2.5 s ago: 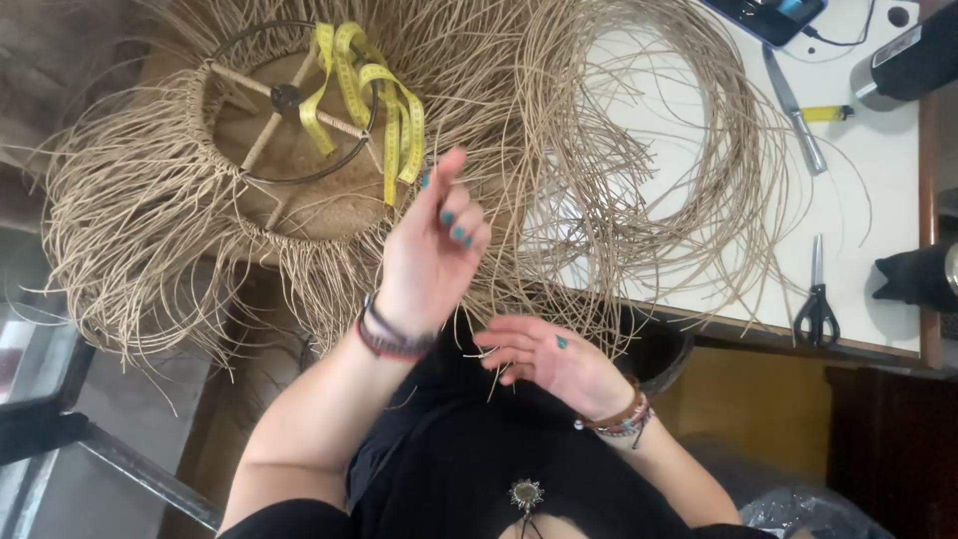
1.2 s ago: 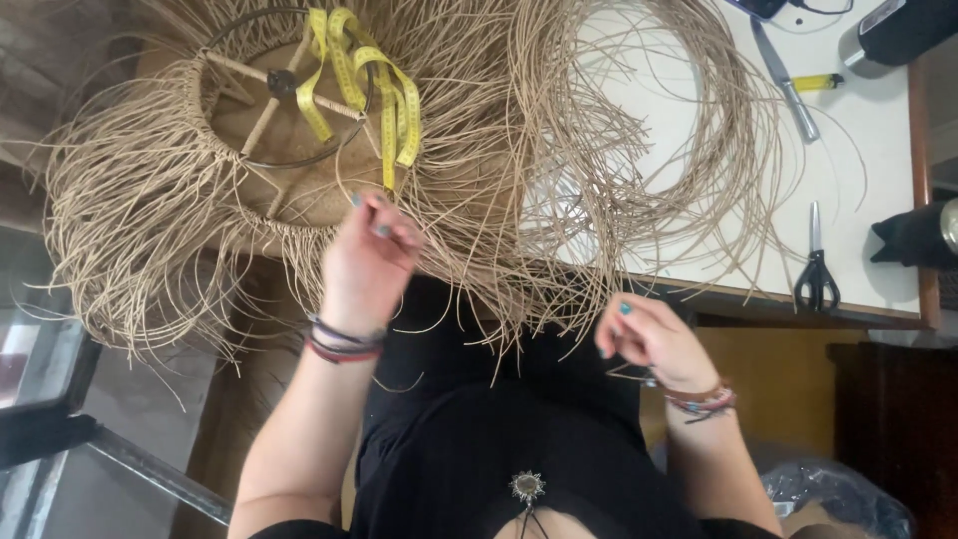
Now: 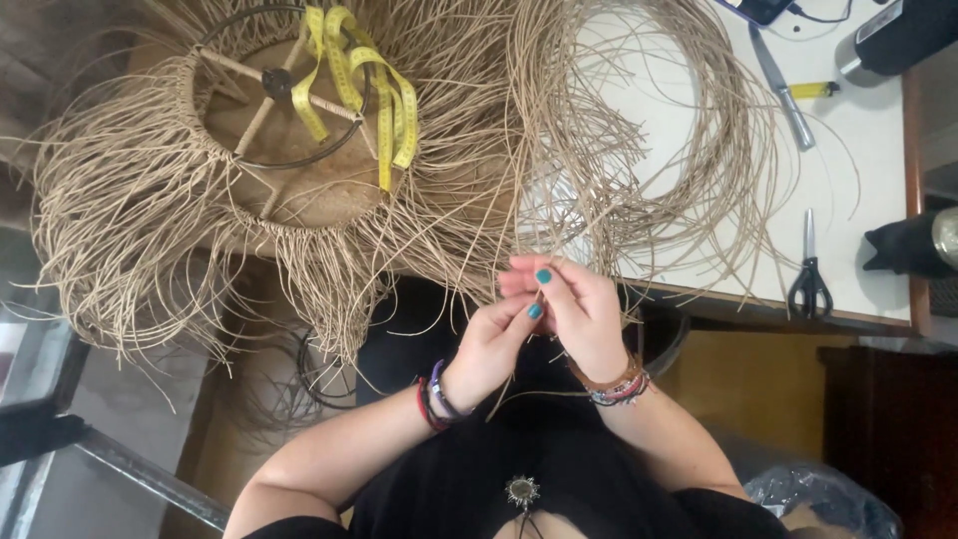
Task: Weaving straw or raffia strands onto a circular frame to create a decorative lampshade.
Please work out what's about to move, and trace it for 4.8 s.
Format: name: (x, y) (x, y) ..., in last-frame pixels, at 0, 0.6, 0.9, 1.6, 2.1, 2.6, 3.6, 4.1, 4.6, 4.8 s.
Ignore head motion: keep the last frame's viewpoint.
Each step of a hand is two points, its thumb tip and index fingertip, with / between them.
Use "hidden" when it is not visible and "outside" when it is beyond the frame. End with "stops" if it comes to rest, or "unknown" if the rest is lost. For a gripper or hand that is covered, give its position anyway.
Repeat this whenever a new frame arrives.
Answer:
tan straw strand: (524, 392) (521, 393) (527, 393) (534, 384) (496, 289) (409, 333) (334, 306) (313, 292) (247, 164) (268, 159)
left hand: (544, 303)/(563, 311) (508, 280)/(554, 275) (515, 278)/(565, 290) (477, 242)/(500, 293) (380, 227)/(390, 255) (537, 346)/(525, 274) (250, 331)/(269, 335) (230, 320)/(243, 319) (283, 188)/(297, 148) (301, 164)/(300, 146)
right hand: (542, 269)/(514, 257) (512, 326)/(484, 327) (520, 323)/(509, 350) (527, 317)/(525, 351) (611, 309)/(598, 320) (526, 326)/(522, 324) (448, 273)/(431, 270) (417, 264)/(415, 266) (320, 135)/(288, 127) (312, 139)/(309, 137)

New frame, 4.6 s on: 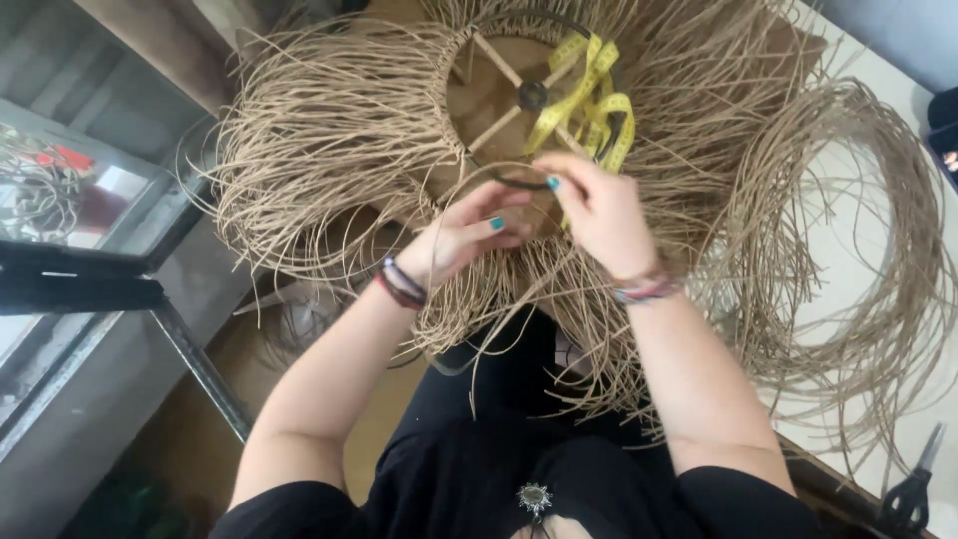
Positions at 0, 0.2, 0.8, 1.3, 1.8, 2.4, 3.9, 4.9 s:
tan straw strand: (476, 180) (484, 173) (492, 218) (534, 173) (570, 193) (560, 218) (544, 198) (526, 227)
left hand: (504, 220)/(523, 180) (515, 193)/(519, 173) (566, 296)/(578, 287) (589, 166)/(595, 165) (528, 313)/(561, 309) (557, 163)/(552, 93) (543, 138)/(541, 145) (499, 207)/(519, 198)
right hand: (559, 183)/(535, 164) (535, 173)/(531, 168) (564, 248)/(535, 214) (587, 221)/(598, 198) (589, 222)/(577, 209) (574, 224)/(563, 219) (549, 224)/(554, 236) (515, 253)/(504, 268)

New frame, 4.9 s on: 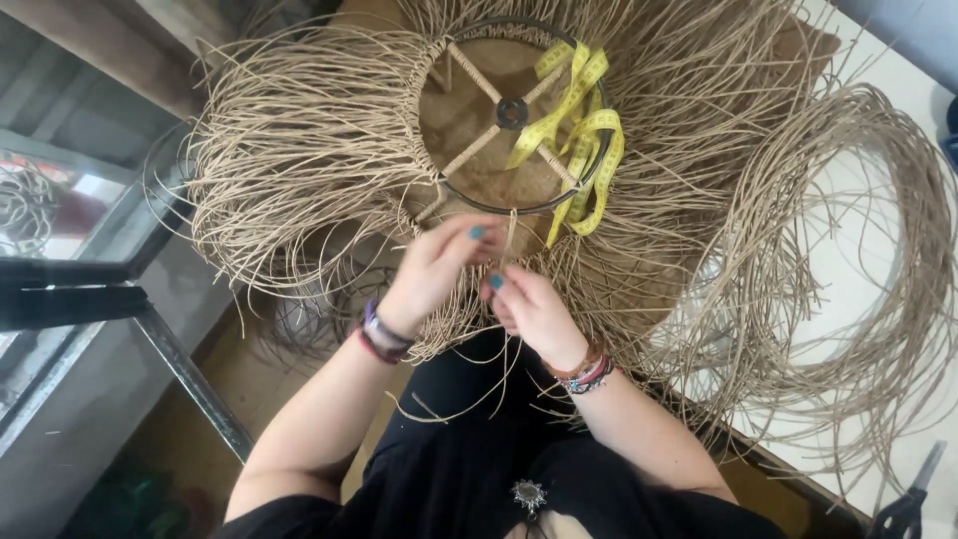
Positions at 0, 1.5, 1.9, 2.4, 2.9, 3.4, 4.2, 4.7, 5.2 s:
tan straw strand: (507, 252) (449, 193) (417, 202) hidden hidden hidden hidden hidden hidden
tan straw strand: hidden hidden hidden hidden hidden (676, 339) (690, 336) (705, 360) (713, 378)
left hand: (479, 232)/(500, 221) (449, 193)/(459, 181) (403, 220)/(399, 214) (603, 328)/(622, 322) (672, 379)/(689, 382) (662, 376)/(668, 347) (689, 332)/(694, 328) (694, 316)/(704, 321) (685, 326)/(701, 342)
right hand: (496, 277)/(485, 294) (535, 212)/(522, 206) (535, 225)/(528, 199) (710, 351)/(701, 331) (720, 336)/(722, 321) (689, 337)/(684, 325) (798, 426)/(765, 421) (744, 474)/(717, 457) (785, 398)/(758, 393)

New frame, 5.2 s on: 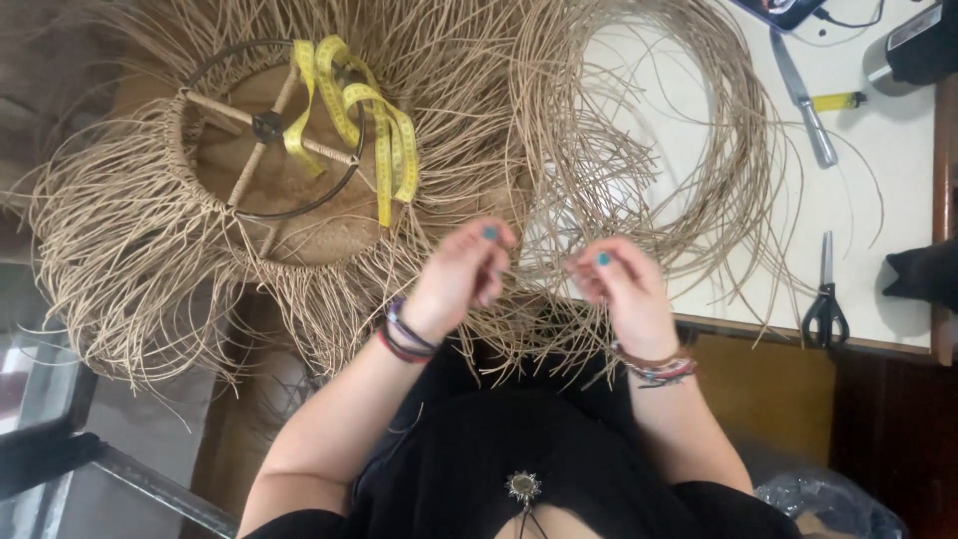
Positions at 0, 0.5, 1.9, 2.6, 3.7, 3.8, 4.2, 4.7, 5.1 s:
tan straw strand: (536, 262) (539, 270) (485, 338) (550, 224) (506, 279) (487, 273) (390, 277) (402, 357) (489, 311)
left hand: (490, 229)/(509, 236) (501, 246)/(536, 249) (531, 207)/(565, 204) (503, 151)/(529, 159) (444, 211)/(469, 211) (387, 192)/(407, 194) (156, 233)/(185, 223) (526, 354)/(520, 306) (392, 331)/(418, 326)
right hand: (601, 250)/(583, 257) (567, 294)/(556, 318) (571, 299)/(574, 318) (631, 267)/(618, 287) (562, 320)/(548, 314) (569, 320)/(552, 316) (596, 312)/(580, 315) (526, 335)/(537, 337) (567, 309)/(564, 304)

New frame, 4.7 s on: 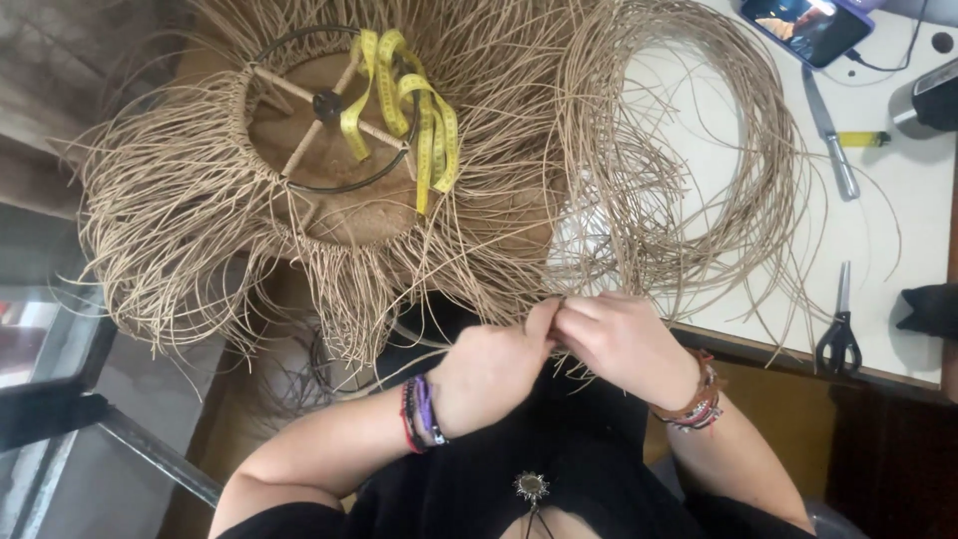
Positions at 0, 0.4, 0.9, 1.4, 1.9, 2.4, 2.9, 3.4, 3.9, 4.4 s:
tan straw strand: (434, 338) (521, 303) (482, 300) (389, 327) (306, 160) (364, 188) (380, 172) (383, 208) (373, 228) (364, 202)
left hand: (555, 346)/(551, 300) (427, 312)/(452, 309) (388, 341)/(412, 344) (302, 385)/(335, 350) (331, 232)/(331, 187) (355, 263)/(397, 263) (367, 147)/(379, 138) (348, 184)/(264, 106) (293, 336)/(288, 297) (354, 181)/(351, 172)
right hand: (556, 328)/(565, 331) (595, 308)/(592, 303) (567, 284)/(551, 283) (483, 283)/(443, 285) (368, 158)/(343, 147) (395, 213)/(379, 211) (401, 197)/(393, 175) (392, 211)/(383, 217) (384, 213)/(373, 216) (381, 206)/(378, 202)

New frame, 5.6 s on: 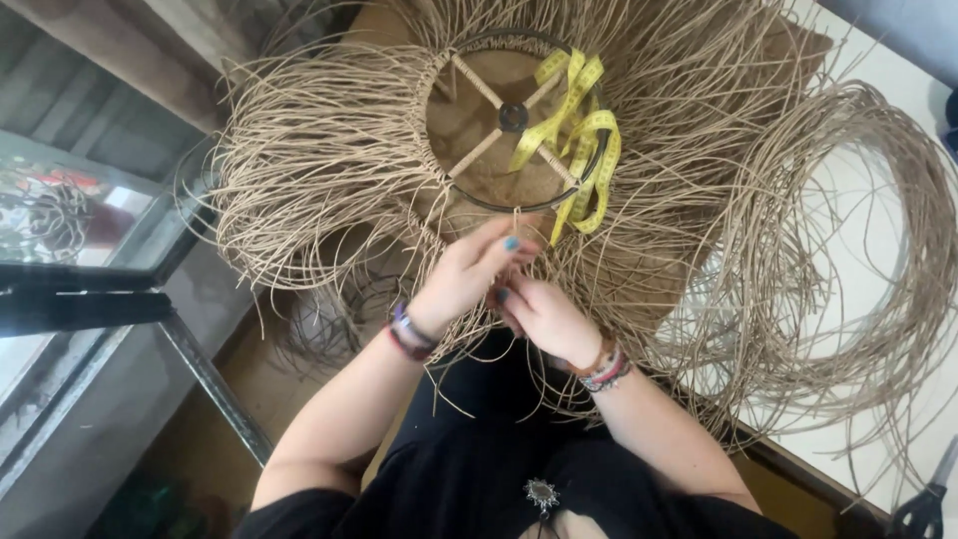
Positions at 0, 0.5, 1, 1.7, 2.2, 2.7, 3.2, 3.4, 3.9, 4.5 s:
tan straw strand: (512, 247) (507, 247) (502, 228) (458, 205) (410, 232) hidden hidden hidden hidden hidden
tan straw strand: hidden hidden hidden hidden hidden hidden (624, 320) (630, 340) (649, 388) (711, 342)
left hand: (515, 239)/(534, 217) (505, 225)/(527, 239) (509, 216)/(508, 213) (461, 188)/(471, 185) (378, 266)/(388, 258) (546, 297)/(555, 281) (589, 228)/(595, 232) (589, 261)/(596, 263) (549, 303)/(567, 315) (679, 385)/(699, 380)
right hand: (498, 290)/(502, 315) (552, 207)/(529, 194) (549, 207)/(528, 198) (550, 206)/(528, 199) (548, 213)/(525, 200) (687, 303)/(675, 288) (657, 379)/(663, 351) (728, 427)/(714, 401) (788, 390)/(777, 400) (783, 420)/(743, 430)

